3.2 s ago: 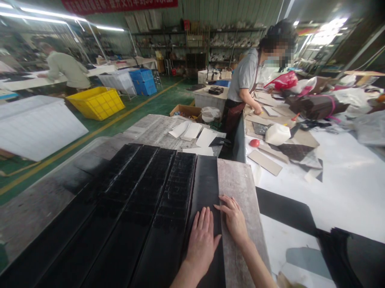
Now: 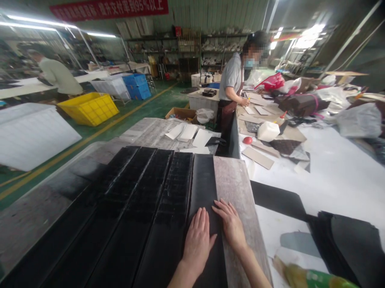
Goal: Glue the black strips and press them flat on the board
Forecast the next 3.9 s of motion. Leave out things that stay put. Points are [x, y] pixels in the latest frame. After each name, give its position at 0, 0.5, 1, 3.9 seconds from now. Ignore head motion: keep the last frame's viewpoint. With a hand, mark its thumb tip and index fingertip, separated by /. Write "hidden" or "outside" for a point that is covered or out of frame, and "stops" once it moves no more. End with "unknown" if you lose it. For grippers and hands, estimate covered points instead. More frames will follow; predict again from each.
left hand: [208, 232]/[208, 212] [208, 237]/[207, 219] [208, 244]/[208, 226] [206, 247]/[207, 227]
right hand: [223, 216]/[212, 208] [223, 216]/[212, 208] [215, 214]/[210, 209] [207, 274]/[202, 257]

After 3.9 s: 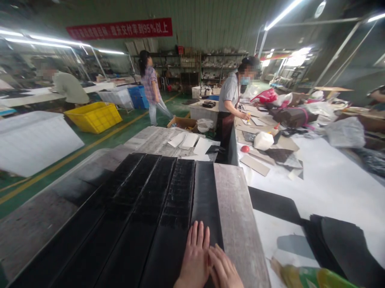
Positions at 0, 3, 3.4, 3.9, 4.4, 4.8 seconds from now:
left hand: [208, 248]/[209, 228] [204, 230]/[206, 220] [212, 237]/[207, 222] [213, 238]/[207, 221] [206, 240]/[208, 225] [206, 239]/[208, 225]
right hand: [210, 269]/[205, 254] [209, 211]/[212, 197] [207, 210]/[207, 197] [204, 204]/[206, 191] [206, 202]/[208, 191] [221, 235]/[219, 226]

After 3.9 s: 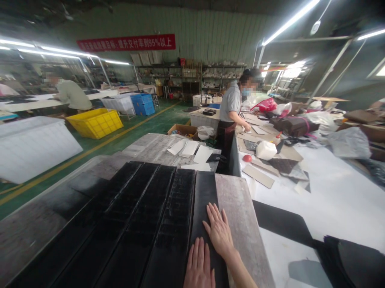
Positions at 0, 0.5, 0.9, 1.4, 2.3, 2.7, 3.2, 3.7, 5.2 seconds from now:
left hand: [215, 264]/[208, 243] [207, 267]/[209, 247] [207, 266]/[209, 248] [209, 269]/[209, 247] [210, 270]/[208, 249] [210, 270]/[209, 252] [211, 270]/[211, 252] [210, 272]/[210, 254] [213, 279]/[210, 257]
right hand: [204, 221]/[206, 206] [207, 218]/[209, 206] [225, 262]/[221, 249] outside/[217, 283] outside/[234, 283] outside [236, 274]/[237, 255] [214, 245]/[214, 240] [207, 248]/[203, 232]

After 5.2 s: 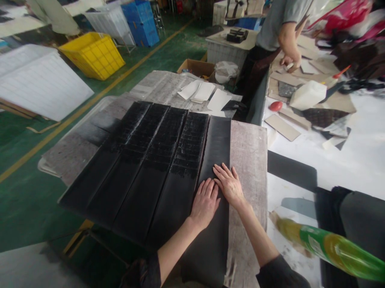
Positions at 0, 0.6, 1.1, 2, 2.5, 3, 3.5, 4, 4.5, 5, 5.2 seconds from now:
right hand: [216, 179]/[213, 169] [214, 169]/[215, 158] [214, 164]/[217, 152] [213, 157]/[217, 147] [214, 152]/[217, 142] [214, 148]/[218, 139] [213, 147]/[218, 138] [214, 142]/[218, 134] [214, 140]/[219, 132] [233, 175]/[229, 166] [295, 253]/[276, 221]

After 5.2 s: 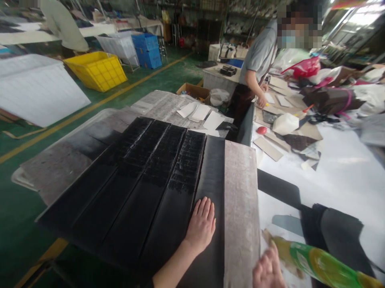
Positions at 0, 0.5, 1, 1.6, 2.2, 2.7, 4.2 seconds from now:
right hand: [286, 269]/[269, 238] [305, 241]/[292, 241] [268, 223]/[264, 215] [220, 197]/[217, 192] [219, 195]/[218, 198] [218, 195]/[218, 197] [287, 236]/[280, 232]

